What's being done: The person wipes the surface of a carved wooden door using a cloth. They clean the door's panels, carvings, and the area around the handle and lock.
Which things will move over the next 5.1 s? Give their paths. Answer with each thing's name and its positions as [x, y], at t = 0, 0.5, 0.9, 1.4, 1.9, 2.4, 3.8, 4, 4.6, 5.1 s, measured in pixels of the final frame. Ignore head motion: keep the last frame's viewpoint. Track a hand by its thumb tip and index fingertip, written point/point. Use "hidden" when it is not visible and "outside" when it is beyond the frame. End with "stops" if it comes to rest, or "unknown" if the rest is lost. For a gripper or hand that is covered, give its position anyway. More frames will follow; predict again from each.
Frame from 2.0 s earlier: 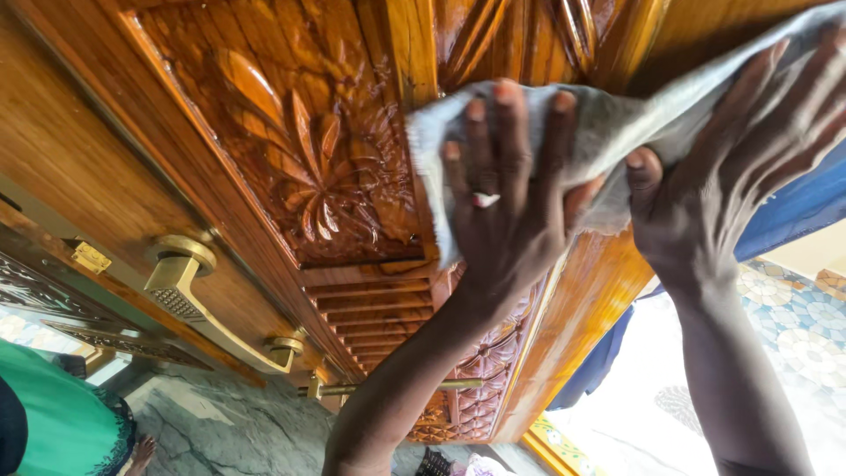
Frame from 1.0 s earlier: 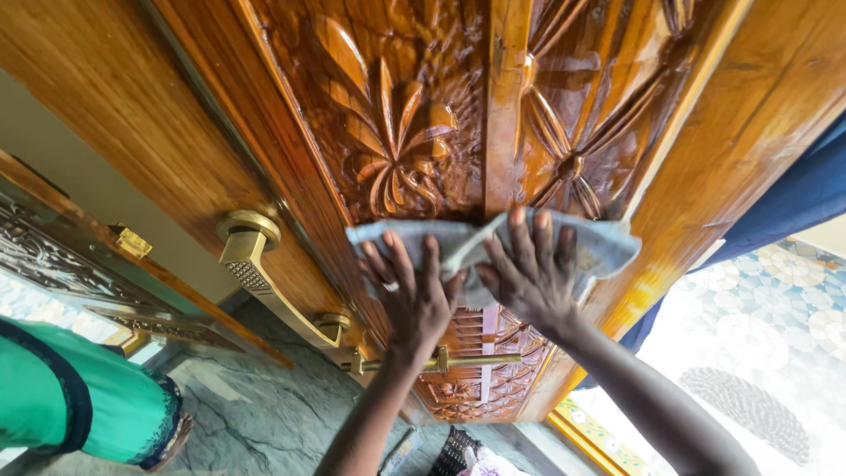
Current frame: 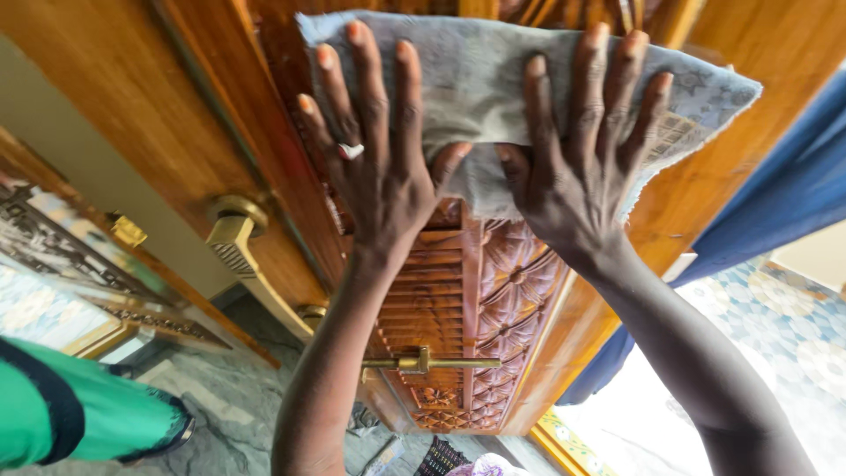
grey-blue patterned cloth: [502, 106] [308, 76] [193, 85] [163, 79] [197, 99] [316, 143] [412, 305] [430, 320] [541, 273] [592, 142]
left hand: [466, 137]/[407, 47] [237, 89]/[162, 18] [50, 90]/outside [148, 101]/[57, 50] [195, 134]/[101, 73] [335, 160]/[246, 87] [406, 321]/[369, 298] [426, 331]/[392, 309] [517, 295]/[504, 259] [581, 168]/[555, 80]
right hand: [499, 143]/[536, 62] [294, 118]/[286, 29] [189, 129]/[135, 45] [185, 125]/[127, 49] [223, 141]/[180, 77] [336, 194]/[334, 134] [430, 319]/[416, 304] [448, 329]/[433, 318] [542, 288]/[571, 259] [631, 192]/[671, 116]

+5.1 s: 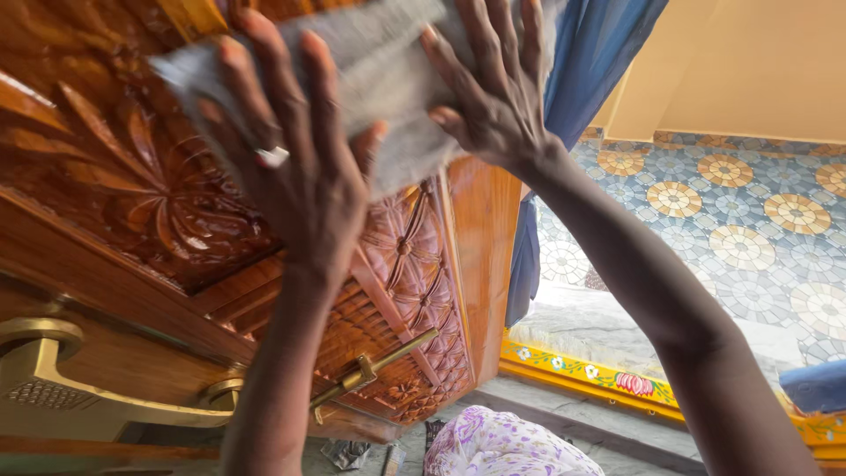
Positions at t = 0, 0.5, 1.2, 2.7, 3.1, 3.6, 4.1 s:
grey-blue patterned cloth: [377, 86] [389, 13] [457, 251] [363, 345] [295, 280] [281, 277] [347, 351]
left hand: [378, 112]/[305, 40] [339, 28]/outside [453, 272]/[426, 262] [364, 361]/[313, 362] [291, 309]/[241, 296] [276, 306]/[226, 287] [339, 368]/[313, 358]

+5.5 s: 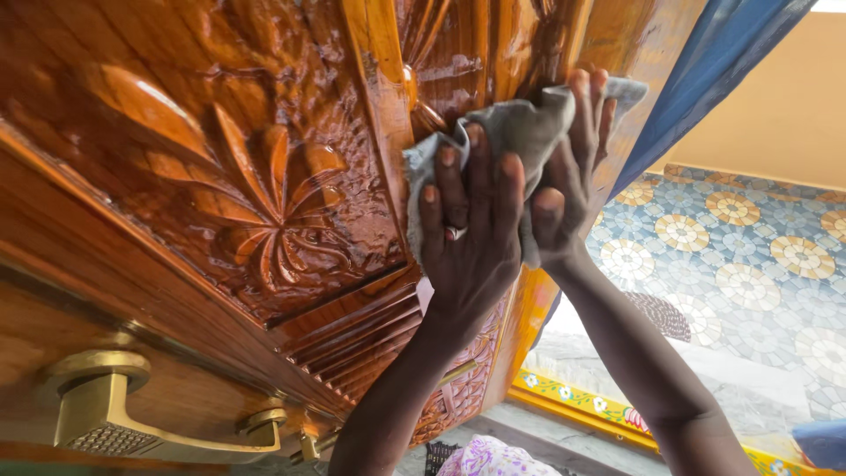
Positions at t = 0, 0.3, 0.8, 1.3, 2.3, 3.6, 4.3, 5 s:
grey-blue patterned cloth: [516, 152] [423, 226] [274, 363] [483, 306] [465, 298] [510, 258] [181, 187] [451, 154]
left hand: [514, 199]/[501, 155] [385, 307]/[384, 285] [155, 397]/[37, 406] [139, 399]/[36, 410] [133, 402]/[32, 410] [133, 410]/[11, 426] [128, 406]/[29, 418] [126, 410]/[20, 422]
right hand: [535, 193]/[542, 102] [369, 272]/[386, 199] [237, 408]/[181, 401] [459, 295]/[499, 261] [425, 313]/[444, 278] [473, 291]/[510, 231] [121, 236]/[116, 145] [404, 186]/[457, 122]

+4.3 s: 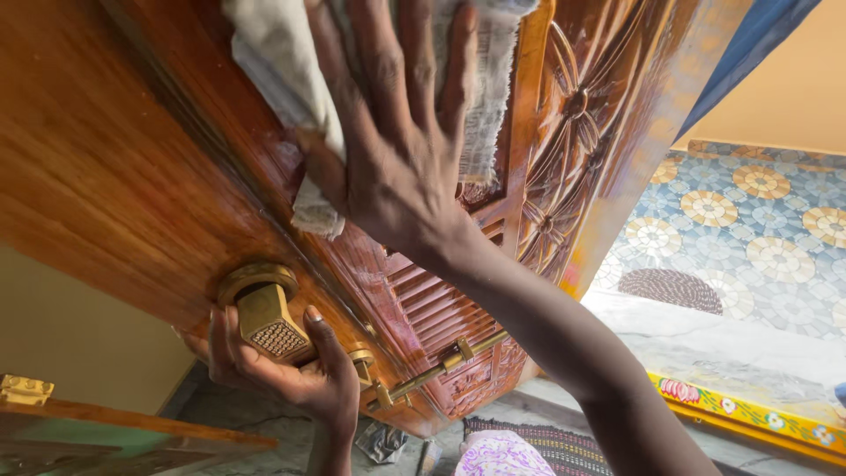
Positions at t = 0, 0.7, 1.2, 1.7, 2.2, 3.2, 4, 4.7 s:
grey-blue patterned cloth: [377, 86] [606, 67] [179, 156] [566, 46] [596, 79] [470, 258] [478, 136] [359, 201]
left hand: [308, 310]/[234, 313] [315, 309]/[238, 310] [320, 311]/[241, 310] [307, 314]/[231, 318] [315, 311]/[233, 313] [307, 316]/[228, 321] [305, 332]/[226, 333] [306, 332]/[224, 333]
right hand: [309, 140]/[337, 34] [552, 103]/[612, 34] [193, 217]/[78, 199] [554, 14]/outside [549, 90]/[556, 58] [440, 258]/[449, 236] [407, 174]/[436, 116] [327, 279]/[288, 258]

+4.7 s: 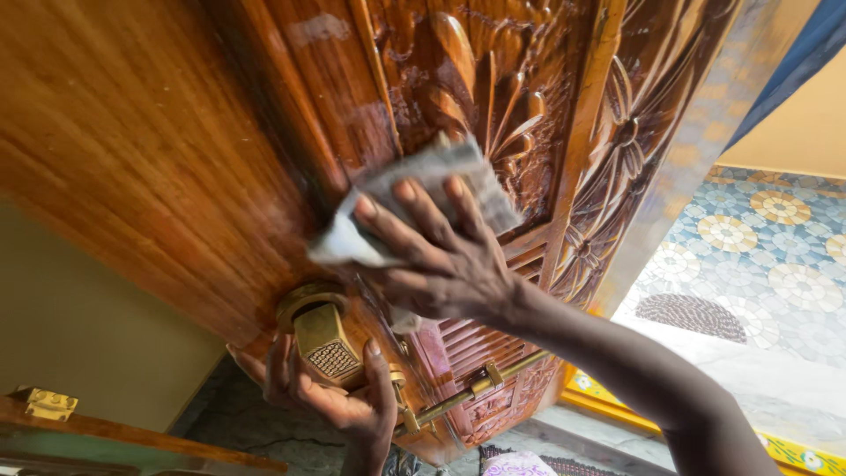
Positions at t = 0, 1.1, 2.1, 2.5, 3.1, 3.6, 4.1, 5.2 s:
grey-blue patterned cloth: [416, 218] [633, 36] [562, 262] [633, 284] [636, 300] [612, 248] [586, 242] [507, 277]
left hand: [368, 343]/[296, 341] [372, 333]/[336, 349] [588, 316]/[579, 287] [592, 299]/[590, 295] [638, 310]/[605, 310] [504, 308]/[496, 288] [563, 250]/[540, 250] [506, 286]/[458, 281]
right hand: [381, 292]/[352, 271] [549, 29]/outside [528, 308]/[538, 285] [668, 274]/[667, 230] [661, 265]/[655, 257] [697, 175]/[708, 161] [665, 203]/[693, 182] [527, 280]/[552, 238]

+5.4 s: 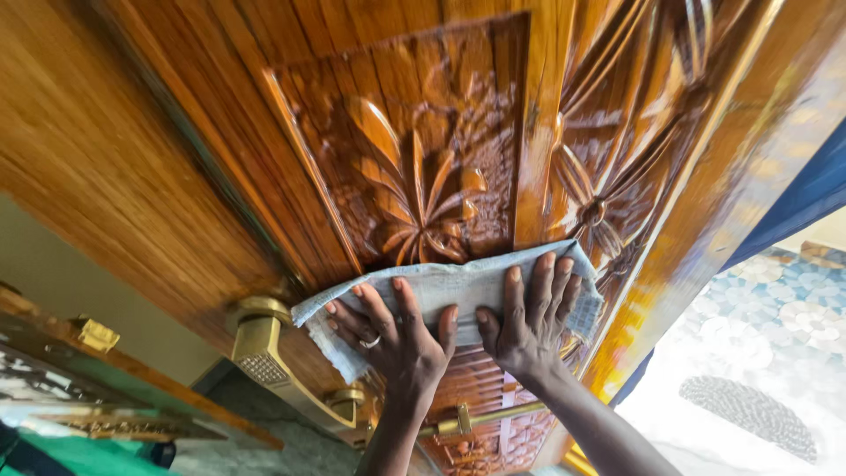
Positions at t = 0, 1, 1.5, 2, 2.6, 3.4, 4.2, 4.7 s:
grey-blue patterned cloth: [449, 301] [480, 142] [518, 159] [530, 177] [640, 221] [591, 314] [458, 371] [430, 336]
left hand: [453, 310]/[396, 279] [492, 132]/[436, 59] [531, 158]/[491, 81] [547, 189]/[509, 122] [635, 250]/[620, 198] [567, 341]/[549, 314] [445, 387]/[410, 369] [420, 361]/[352, 333]

